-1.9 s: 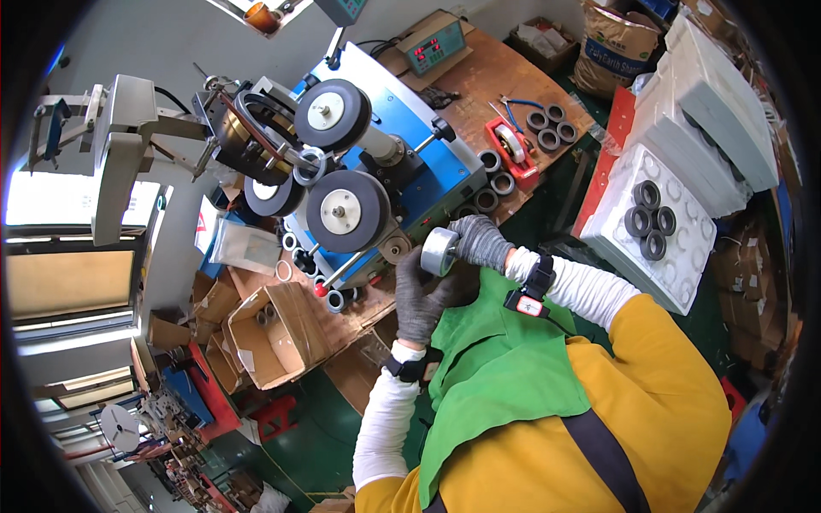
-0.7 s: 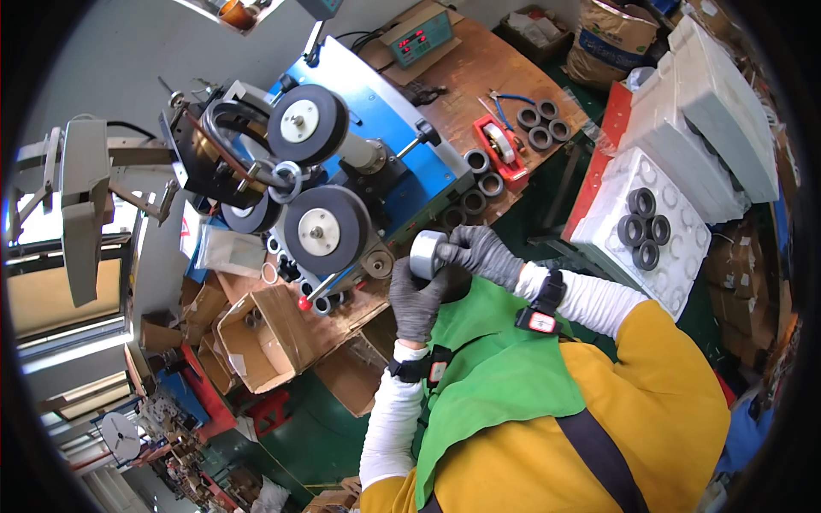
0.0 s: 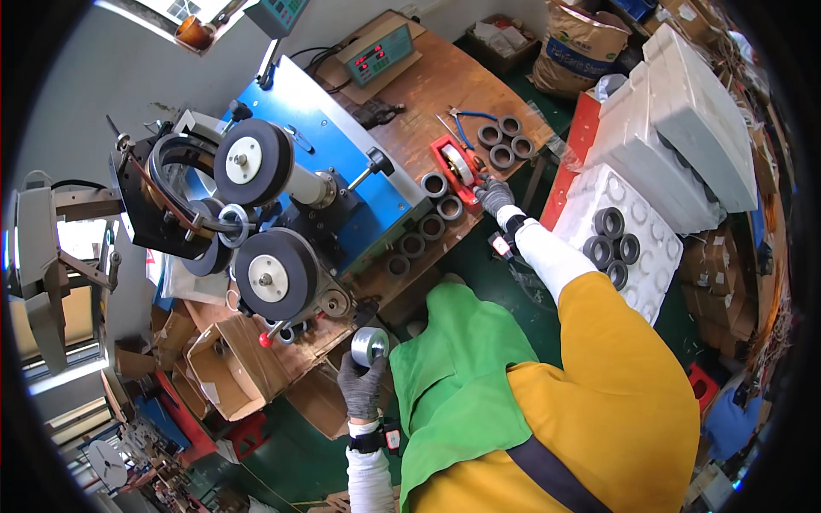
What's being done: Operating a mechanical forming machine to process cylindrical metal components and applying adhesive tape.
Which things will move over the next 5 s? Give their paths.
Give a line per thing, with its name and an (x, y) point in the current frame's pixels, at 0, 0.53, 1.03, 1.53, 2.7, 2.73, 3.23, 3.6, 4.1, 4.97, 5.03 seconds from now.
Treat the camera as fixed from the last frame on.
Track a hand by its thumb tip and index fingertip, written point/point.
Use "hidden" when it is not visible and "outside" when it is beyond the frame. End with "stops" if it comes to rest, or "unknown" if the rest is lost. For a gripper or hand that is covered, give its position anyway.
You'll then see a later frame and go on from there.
tape-wrapped silver metal ring: (369, 346) (377, 344) (382, 345) (385, 343) (320, 361) (307, 366) (253, 356) (268, 330) hidden hidden hidden
left hand: (381, 356)/(368, 350) (390, 356)/(378, 351) (394, 356)/(381, 351) (396, 357)/(379, 349) (324, 379)/(326, 360) (311, 378)/(316, 361) (253, 356)/(255, 352) (276, 340)/(277, 330) (243, 336)/(248, 332) (373, 432)/(377, 432) (387, 440)/(390, 438)
right hand: (475, 189)/(480, 178) (481, 203)/(489, 197) (479, 199)/(491, 191) (487, 243)/(499, 227) (499, 269)/(498, 253) (509, 266)/(508, 255) (536, 298)/(541, 298) (543, 329)/(548, 336) (499, 333)/(508, 335) (546, 255)/(551, 250) (544, 253)/(549, 248)

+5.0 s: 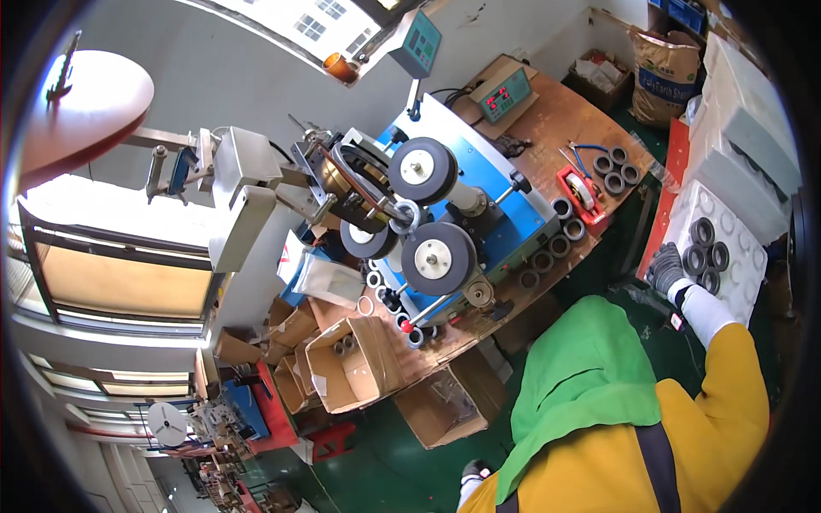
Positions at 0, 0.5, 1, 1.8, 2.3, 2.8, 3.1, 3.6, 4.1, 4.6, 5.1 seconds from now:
left hand: (480, 458)/(483, 458) (463, 422)/(464, 420) (489, 427)/(489, 423) (485, 421)/(487, 420) (490, 419)/(489, 418) (491, 421)/(490, 414) (493, 424)/(492, 417) (492, 419)/(493, 415) (492, 419)/(491, 415) (500, 412)/(501, 413) (498, 414)/(497, 412)

